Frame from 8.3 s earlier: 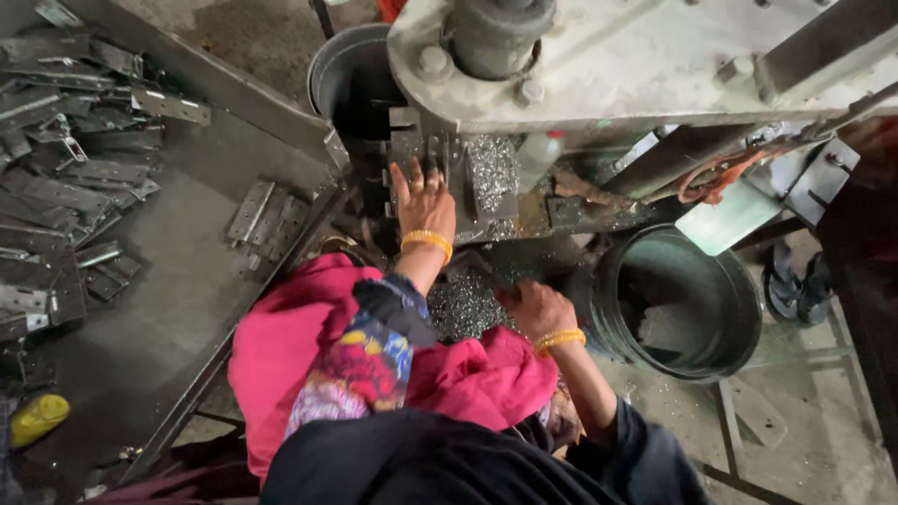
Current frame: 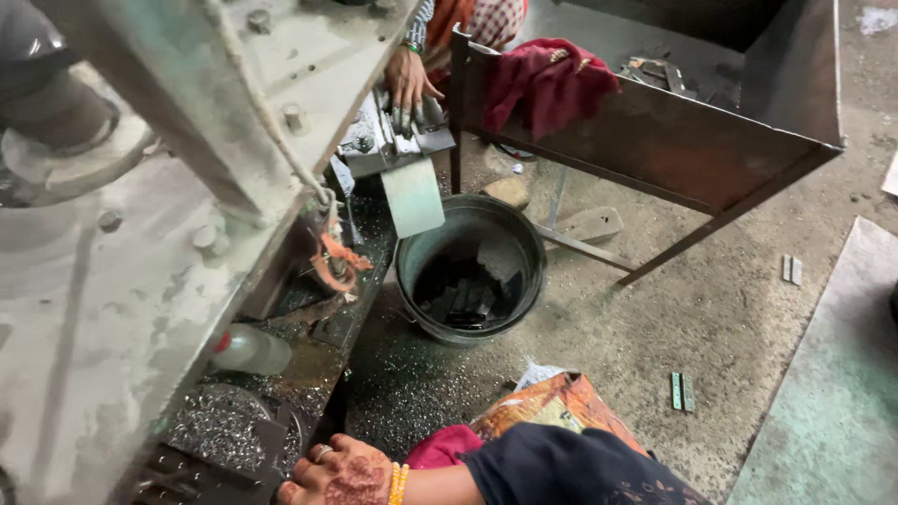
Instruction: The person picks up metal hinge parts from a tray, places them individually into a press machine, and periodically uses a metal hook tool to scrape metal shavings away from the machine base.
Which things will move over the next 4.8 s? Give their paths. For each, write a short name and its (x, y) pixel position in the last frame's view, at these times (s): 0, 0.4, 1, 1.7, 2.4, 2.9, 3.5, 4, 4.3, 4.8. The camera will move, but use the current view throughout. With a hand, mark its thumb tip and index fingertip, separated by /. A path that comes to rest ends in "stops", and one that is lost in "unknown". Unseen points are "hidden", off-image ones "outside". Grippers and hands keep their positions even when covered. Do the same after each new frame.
bent metal hook rod: hidden hidden (291, 462) (341, 439) (339, 427) (333, 425) (340, 434) (302, 476) (296, 481) (295, 481)
metal hinge part: hidden hidden (213, 452) (192, 443) (183, 439) (155, 436) (145, 429) (203, 492) (155, 495) (197, 489)
right hand: (303, 496)/(297, 488) (303, 482)/(293, 465) (303, 463)/(308, 442) (370, 449)/(389, 425) (365, 435)/(384, 410) (362, 433)/(381, 409) (366, 448)/(384, 425) (319, 480)/(337, 449) (317, 484)/(337, 456) (309, 504)/(332, 457)

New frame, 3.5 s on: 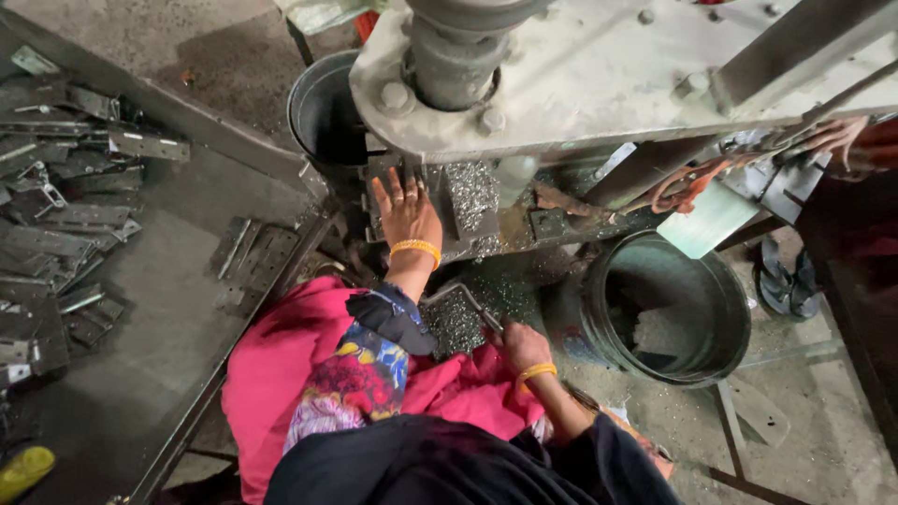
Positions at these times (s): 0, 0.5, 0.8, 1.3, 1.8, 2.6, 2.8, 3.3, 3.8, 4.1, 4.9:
bent metal hook rod: (474, 304) (466, 298) (460, 296) (462, 295) (461, 290) (455, 295) (459, 298) (457, 292) (457, 298) (453, 293) (455, 288)
metal hinge part: (415, 174) (414, 241) (414, 212) (408, 235) (402, 233) (408, 236) (407, 226) (404, 227) (402, 220) stops
left hand: (425, 203)/(416, 180) (437, 288)/(422, 258) (423, 251)/(421, 222) (421, 277)/(406, 244) (410, 267)/(397, 236) (419, 274)/(404, 243) (424, 269)/(403, 240) (420, 262)/(399, 230) (419, 259)/(398, 230) (416, 263)/(394, 234) (417, 261)/(399, 228)
right hand: (482, 331)/(500, 333) (473, 311)/(495, 308) (469, 311)/(488, 312) (458, 317)/(487, 309) (460, 315)/(483, 306) (460, 313)/(486, 310) (461, 319)/(485, 312) (462, 310)/(487, 306) (460, 316)/(484, 311) (464, 311)/(484, 307) (464, 308)/(489, 303)

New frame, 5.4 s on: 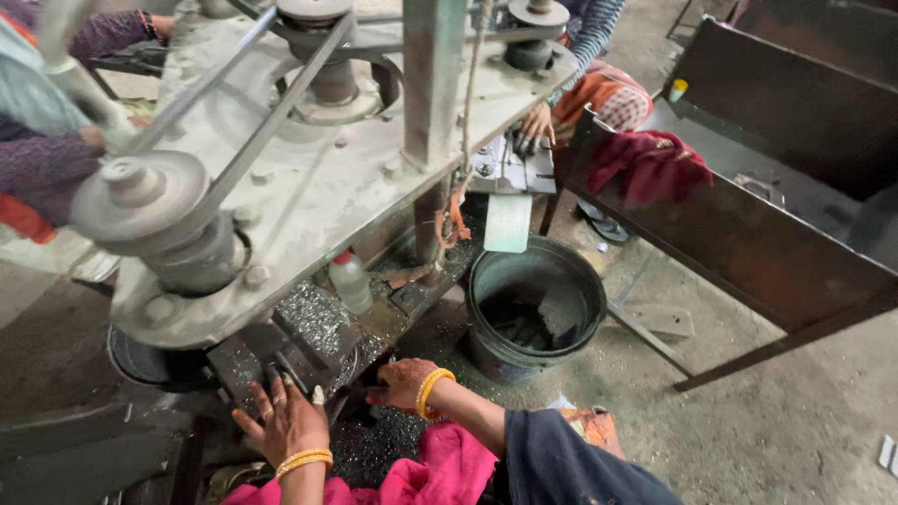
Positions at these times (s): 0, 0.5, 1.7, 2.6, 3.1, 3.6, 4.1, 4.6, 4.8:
bent metal hook rod: (362, 391) (363, 390) (357, 390) (382, 390) (394, 391) (388, 387) (386, 387) (381, 387) (375, 386)
metal hinge part: (281, 373) (284, 373) (287, 377) (279, 351) (284, 350) (276, 331) (269, 332) stops
left hand: (315, 397)/(282, 378) (312, 391)/(280, 375) (311, 400)/(282, 384) (313, 372)/(284, 361) (299, 367)/(283, 351) (310, 348)/(281, 341) (300, 345)/(271, 333) (291, 359)/(275, 341) (294, 362)/(280, 346)
right hand: (366, 402)/(388, 385) (368, 404)/(386, 390) (368, 406)/(380, 383) (376, 408)/(390, 386) (413, 403)/(430, 389) (414, 396)/(427, 382) (407, 403)/(435, 392) (401, 399)/(428, 395) (396, 392)/(422, 391)

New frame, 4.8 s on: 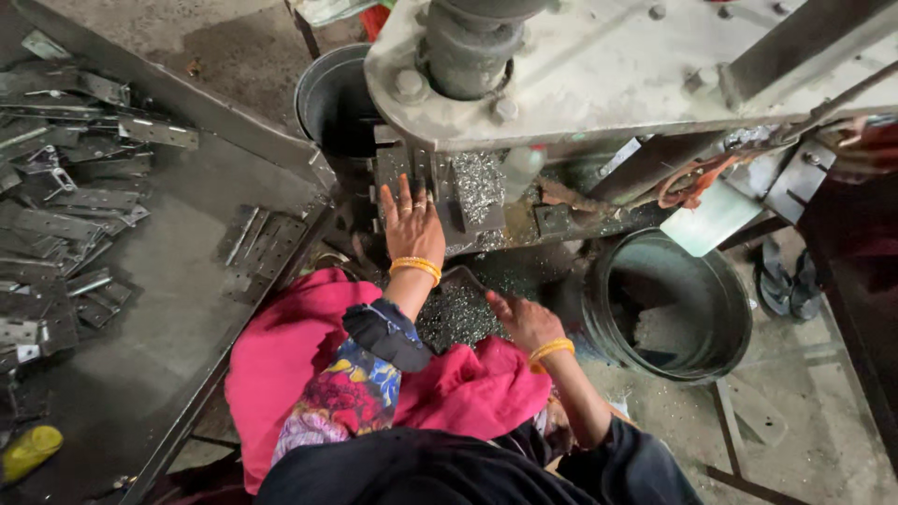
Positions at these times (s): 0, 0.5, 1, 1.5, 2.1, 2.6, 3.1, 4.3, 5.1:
metal hinge part: (241, 236) (241, 236) (241, 236) (241, 236) (254, 243) (246, 249) (251, 248) (230, 251) (407, 230)
left hand: (429, 215)/(423, 192) (424, 213)/(418, 190) (422, 203)/(418, 177) (391, 207)/(381, 182) (284, 266)/(252, 257) (268, 281)/(244, 276) (261, 271)/(236, 270) (270, 271)/(262, 251) (438, 271)/(422, 232)
right hand: (491, 301)/(507, 313) (497, 298)/(505, 308) (495, 295)/(509, 315) (490, 320)/(499, 312) (497, 285)/(511, 276) (499, 285)/(511, 274) (496, 279)/(510, 271) (477, 295)/(492, 283) (469, 310)/(491, 301)

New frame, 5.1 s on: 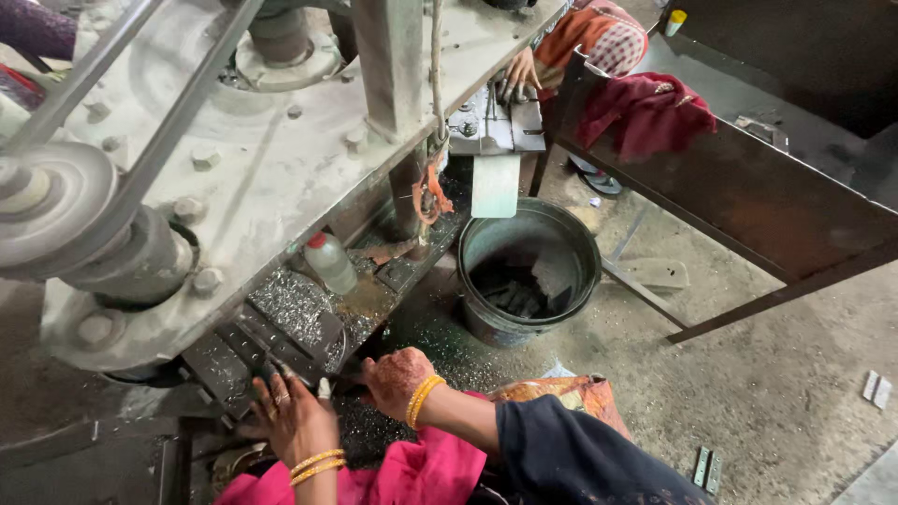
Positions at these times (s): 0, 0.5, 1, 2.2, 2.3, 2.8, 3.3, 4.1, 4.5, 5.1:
bent metal hook rod: (351, 377) (353, 371) hidden (382, 370) (378, 369) (380, 367) (396, 364) (371, 378) (362, 382) (372, 380)
metal hinge part: (275, 368) (277, 356) (267, 352) (252, 329) (240, 327) (238, 323) (229, 319) (253, 344) (276, 378) (254, 369)
left hand: (322, 382)/(282, 363) (307, 378)/(279, 370) (293, 373)/(274, 359) (287, 336)/(260, 326) (286, 339)/(259, 325) (272, 339)/(254, 323) (267, 324)/(249, 309) (315, 348)/(312, 344) (322, 380)/(296, 371) (307, 362)/(270, 346)
right hand: (363, 396)/(380, 371) (369, 396)/(374, 367) (371, 394)/(388, 361) (409, 375)/(426, 365) (405, 380)/(422, 370) (406, 389)/(428, 377) (420, 383)/(437, 370) (389, 382)/(394, 359) (378, 388)/(395, 365) (390, 389)/(404, 366)

